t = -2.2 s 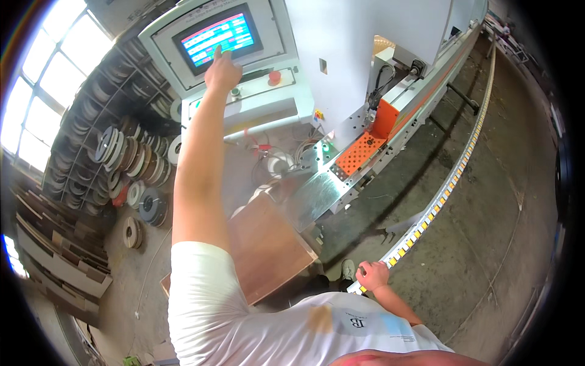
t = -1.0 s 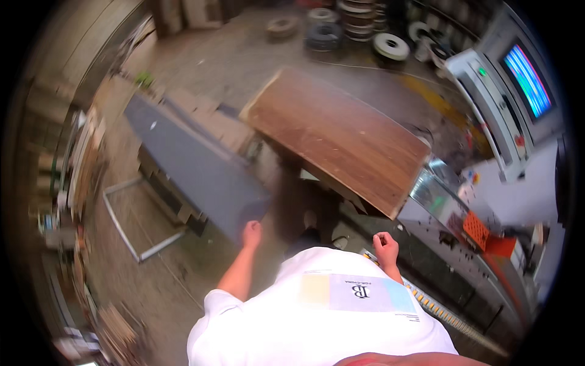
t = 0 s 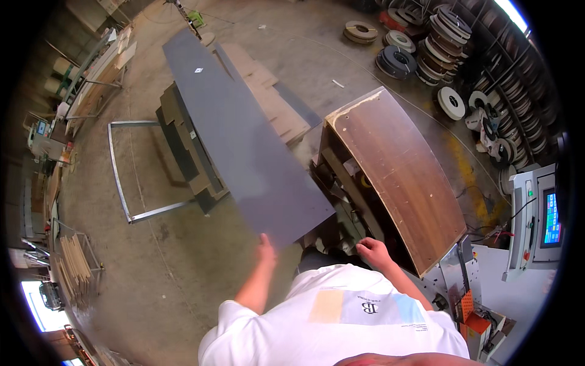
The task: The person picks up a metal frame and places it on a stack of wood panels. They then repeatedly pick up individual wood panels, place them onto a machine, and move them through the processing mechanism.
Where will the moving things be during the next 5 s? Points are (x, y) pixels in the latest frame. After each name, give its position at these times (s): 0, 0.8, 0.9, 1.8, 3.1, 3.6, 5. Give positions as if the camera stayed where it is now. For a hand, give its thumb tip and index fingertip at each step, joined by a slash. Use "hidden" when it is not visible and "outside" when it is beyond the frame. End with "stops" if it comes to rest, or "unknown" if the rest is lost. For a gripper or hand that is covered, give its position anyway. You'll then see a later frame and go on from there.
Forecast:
long gray wood panel: (236, 139) (324, 138) (335, 140) (383, 198) (404, 219) (417, 234) (420, 227)
left hand: (263, 233)/(271, 240) (354, 226)/(356, 233) (352, 213)/(355, 218) (291, 143)/(292, 151) (334, 161)/(329, 168) (348, 178)/(343, 184) (341, 175)/(335, 182)
right hand: (358, 248)/(359, 246) (394, 205)/(388, 203) (411, 208)/(405, 206) (438, 293)/(430, 302) (410, 305)/(399, 307) (415, 315)/(405, 318) (401, 275)/(389, 278)

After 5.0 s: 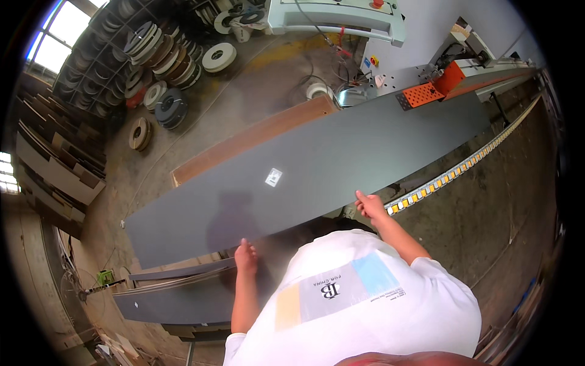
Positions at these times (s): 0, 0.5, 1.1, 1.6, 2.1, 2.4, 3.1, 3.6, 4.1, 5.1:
long gray wood panel: (306, 167) (327, 162) (314, 174) (359, 154) (381, 148) (385, 155) (398, 137) (427, 124) (451, 121) (460, 134)
left hand: (243, 239)/(249, 245) (282, 225)/(289, 233) (238, 242)/(245, 248) (267, 231)/(272, 239) (303, 220)/(309, 228) (261, 235)/(270, 239) (283, 225)/(290, 236) (318, 210)/(322, 221) (347, 200)/(346, 211) (284, 269)/(288, 271)
right hand: (358, 191)/(358, 204) (394, 174)/(395, 186) (337, 201)/(339, 213) (368, 187)/(369, 199) (397, 168)/(397, 181) (352, 193)/(354, 206) (318, 207)/(319, 222) (353, 192)/(353, 207) (386, 175)/(385, 190) (387, 169)/(388, 168)

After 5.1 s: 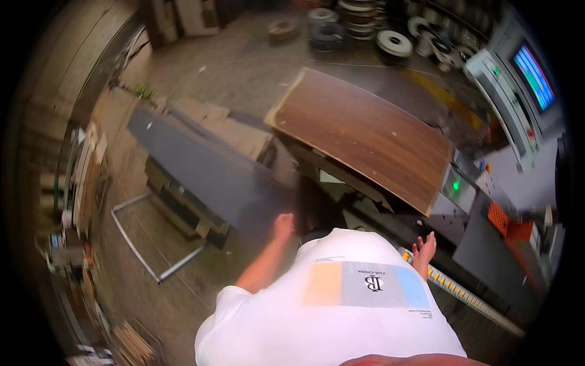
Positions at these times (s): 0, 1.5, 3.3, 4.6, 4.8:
long gray grooved wood panel: (203, 174) (205, 172) (326, 159) (361, 173) (361, 172)
left hand: (292, 215)/(292, 220) (250, 226)/(260, 225) (243, 150)/(249, 155) (278, 151)/(276, 158) (279, 151)/(278, 158)
right hand: (434, 232)/(432, 234) (286, 205)/(288, 207) (446, 223)/(441, 236) (481, 233)/(476, 238) (466, 252)/(453, 262)

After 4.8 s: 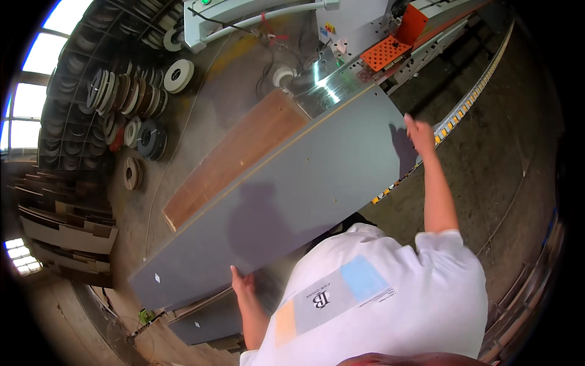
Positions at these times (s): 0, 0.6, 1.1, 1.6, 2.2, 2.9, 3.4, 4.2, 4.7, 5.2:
long gray grooved wood panel: (274, 203) (266, 197) (271, 182) (311, 145) (316, 152) (252, 199) (252, 207) (237, 225) (259, 208) (224, 243)
left hand: (230, 266)/(237, 265) (230, 260)/(237, 258) (240, 248)/(247, 246) (260, 233)/(266, 232) (312, 214)/(319, 216) (252, 254)/(258, 257) (282, 234)/(291, 237) (248, 252)/(258, 255) (272, 241)/(266, 230) (221, 209)/(200, 202)
right hand: (407, 117)/(411, 134) (363, 166)/(366, 180) (381, 148)/(384, 163) (402, 129)/(405, 142) (423, 111)/(425, 121) (351, 172)/(355, 184) (385, 138)/(391, 152) (348, 172)/(355, 184) (371, 153)/(376, 167) (323, 195)/(331, 207)

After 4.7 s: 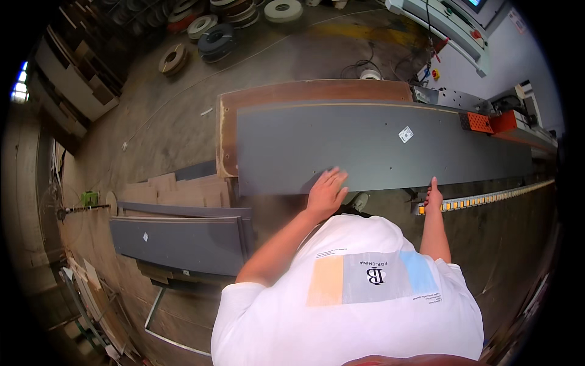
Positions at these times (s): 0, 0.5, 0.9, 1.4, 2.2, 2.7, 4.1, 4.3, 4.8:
long gray grooved wood panel: (402, 148) (412, 149) (433, 147) (459, 148) (506, 169) (522, 174) (515, 186) hidden hidden
left hand: (346, 189)/(340, 177) (304, 132)/(287, 112) (327, 199)/(327, 174) (302, 217)/(299, 215) (299, 215)/(295, 213) (306, 217)/(302, 216) (309, 243)/(308, 241) (283, 253)/(285, 251) (247, 263)/(251, 267)
right hand: (434, 176)/(430, 189) (394, 181)/(392, 194) (367, 182)/(366, 196) (394, 180)/(390, 194) (411, 179)/(405, 193) (436, 175)/(430, 186) (405, 179)/(404, 191) (367, 194)/(376, 201) (381, 204)/(380, 196)

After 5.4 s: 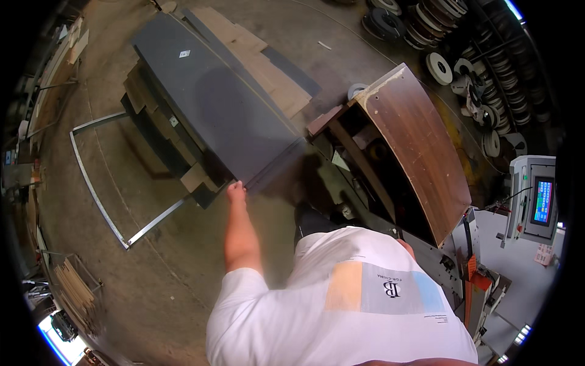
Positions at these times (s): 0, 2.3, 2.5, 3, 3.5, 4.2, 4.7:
shorter gray wood panel: (212, 93) (320, 63) (320, 63) (320, 63) (320, 63) (208, 97) (207, 99)
right hand: (391, 250)/(392, 245) (387, 294)/(384, 291) (417, 277)/(413, 274) (414, 266)/(409, 265) (424, 259)/(420, 261) (410, 258)/(408, 257) (402, 256)/(401, 256)

